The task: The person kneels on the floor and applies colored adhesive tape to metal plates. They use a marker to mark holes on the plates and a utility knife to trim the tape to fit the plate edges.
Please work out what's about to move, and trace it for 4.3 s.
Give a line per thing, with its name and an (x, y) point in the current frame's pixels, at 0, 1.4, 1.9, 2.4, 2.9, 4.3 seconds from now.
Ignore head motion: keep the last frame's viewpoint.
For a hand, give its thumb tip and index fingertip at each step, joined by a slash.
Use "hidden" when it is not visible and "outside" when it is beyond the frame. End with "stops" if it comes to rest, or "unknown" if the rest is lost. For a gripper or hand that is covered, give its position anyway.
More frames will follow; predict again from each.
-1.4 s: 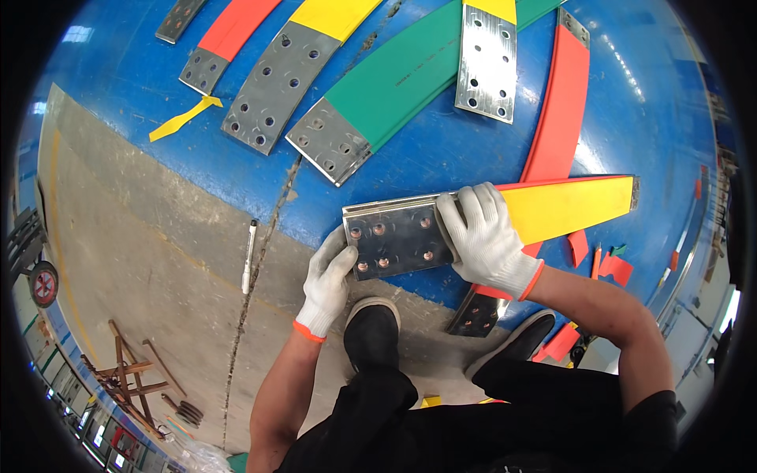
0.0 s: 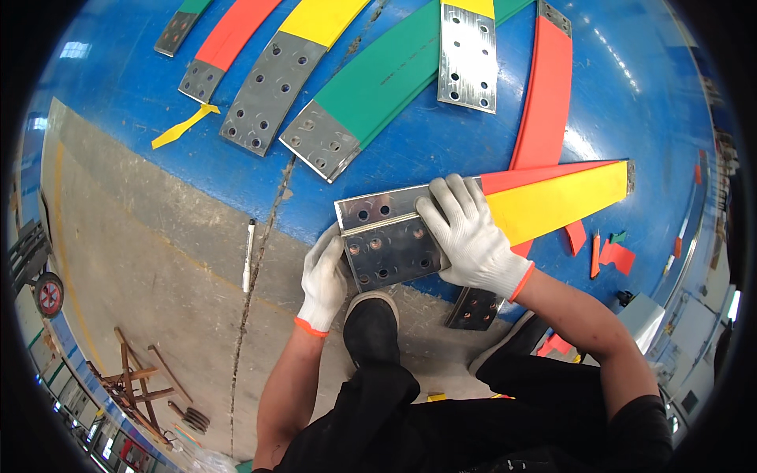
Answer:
yellow-sleeved metal plate: (509, 218) (504, 200) (495, 205) (535, 195) (529, 198) (490, 206)
left hand: (335, 238)/(349, 216) (377, 264)/(335, 222) (353, 245)/(343, 237) (340, 247)/(337, 248) (329, 247)/(319, 251) (346, 247)/(338, 250)
right hand: (446, 255)/(424, 199) (444, 231)/(421, 184) (531, 227)/(519, 161) (604, 223)/(615, 181) (602, 200)/(600, 159) (607, 202)/(605, 157)

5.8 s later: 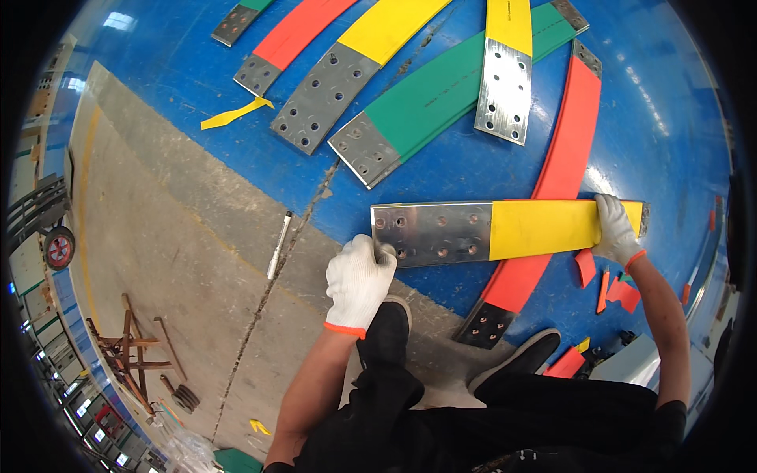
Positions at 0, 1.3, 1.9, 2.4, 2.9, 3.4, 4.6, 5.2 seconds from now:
left hand: (384, 247)/(368, 252) (377, 260)/(383, 197) (379, 260)/(384, 195) (378, 263)/(382, 196) (378, 265)/(383, 196) (378, 264)/(383, 196) outside (367, 263)/(354, 218)

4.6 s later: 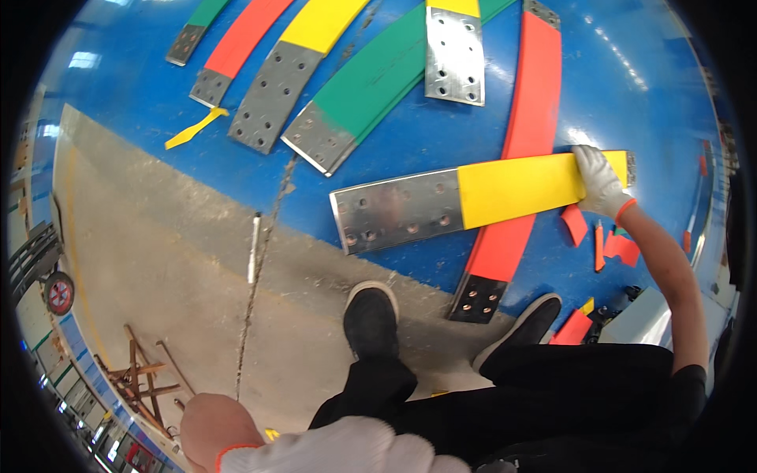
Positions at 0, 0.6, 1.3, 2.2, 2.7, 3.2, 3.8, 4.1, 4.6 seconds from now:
yellow-sleeved metal plate: (492, 192) (496, 194) (497, 195) (499, 208) (498, 210) (496, 199) (498, 199) (503, 192) (508, 191)
left hand: outside (340, 249)/(320, 205) (361, 247)/(360, 184) (364, 258)/(365, 207) (368, 261)/(360, 195) (365, 249)/(360, 181) (369, 258)/(324, 209) (372, 249)/(349, 229) (365, 249)/(335, 222)
right hand: (584, 198)/(577, 149) (584, 202)/(578, 152) (583, 204)/(581, 153) (587, 202)/(585, 162) (584, 205)/(583, 161) (588, 206)/(580, 157) (583, 207)/(579, 154) (580, 203)/(579, 166) (574, 202)/(570, 163)

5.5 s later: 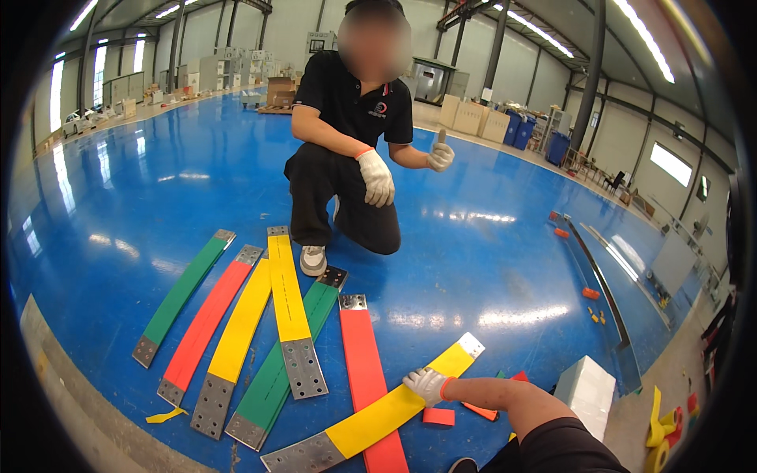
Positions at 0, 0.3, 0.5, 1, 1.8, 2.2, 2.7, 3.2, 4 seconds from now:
orange utility knife: (480, 410) (480, 410) (480, 410) (480, 410) (480, 410) (480, 410) (480, 410) (480, 410) (484, 429)
left hand: outside/(267, 471) outside/(267, 471) outside/(268, 472) outside/(267, 471) outside/(264, 468) outside/(262, 470) outside/(252, 468) outside/(260, 471) outside
right hand: (428, 402)/(409, 381) (425, 401)/(408, 382) (426, 400)/(409, 382) (425, 399)/(409, 382) (424, 406)/(400, 385) (424, 406)/(400, 388) (431, 375)/(430, 372) (488, 400)/(488, 397) (492, 420)/(503, 415)

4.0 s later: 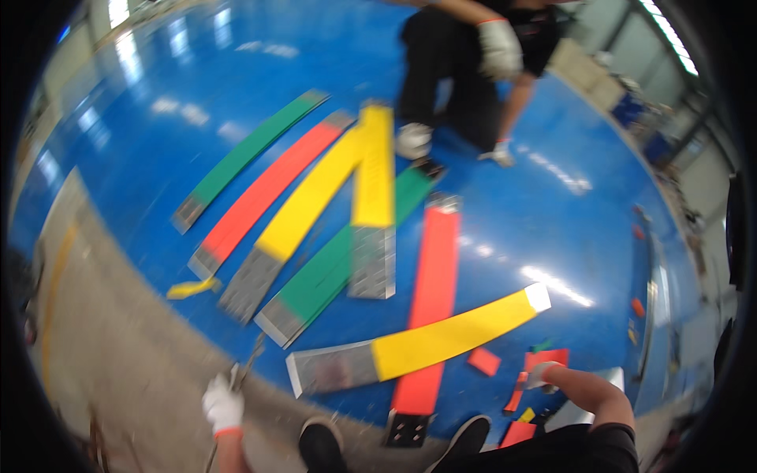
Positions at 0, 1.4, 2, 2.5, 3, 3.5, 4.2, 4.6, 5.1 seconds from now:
yellow-sleeved metal plate: (420, 346) (420, 346) (420, 346) (420, 346) (420, 346) (420, 346) (420, 346) (420, 346) (436, 348)
white marker pen: (233, 378) hidden (445, 389) (445, 417) (465, 415) (432, 410) (433, 413) (393, 389) (376, 362)
white marker cap: hidden hidden hidden hidden hidden (398, 422) (309, 400) (275, 387) hidden
left hand: (234, 387)/(226, 387) (366, 408)/(361, 378) (345, 387)/(348, 336) (322, 388)/(320, 340) (314, 396)/(285, 353) (404, 426)/(398, 409) (338, 429)/(334, 421) (278, 393)/(266, 374) (321, 398)/(302, 345)
right hand: (526, 387)/(537, 387) (411, 429)/(399, 425) (423, 404)/(424, 411) (442, 428)/(439, 424) (451, 432)/(456, 426) (410, 420)/(399, 418) (425, 417)/(407, 414) (386, 399)/(379, 387) (373, 366)/(368, 350)

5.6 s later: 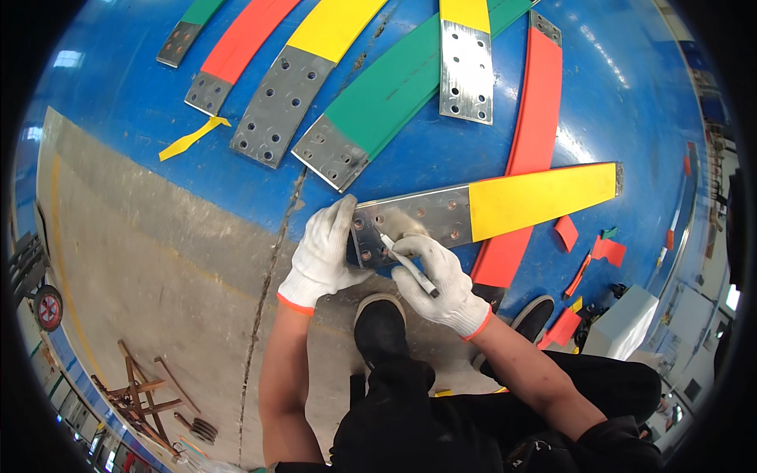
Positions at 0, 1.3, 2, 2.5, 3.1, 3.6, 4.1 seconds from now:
white marker pen: (409, 265) (371, 232) (387, 289) (382, 271) (420, 259) (407, 247) (399, 247)
left hand: (368, 267)/(351, 196) (369, 263)/(351, 195) (370, 267)/(350, 197) (364, 263)/(351, 198) (357, 234)/(323, 201) (368, 234)/(367, 217) (367, 232)/(365, 218)
right hand: (397, 271)/(397, 247) (354, 235)/(363, 228) (377, 294)/(375, 275) (365, 270)/(373, 266) (408, 266)/(407, 240) (393, 252)/(393, 228) (387, 240)/(389, 226)

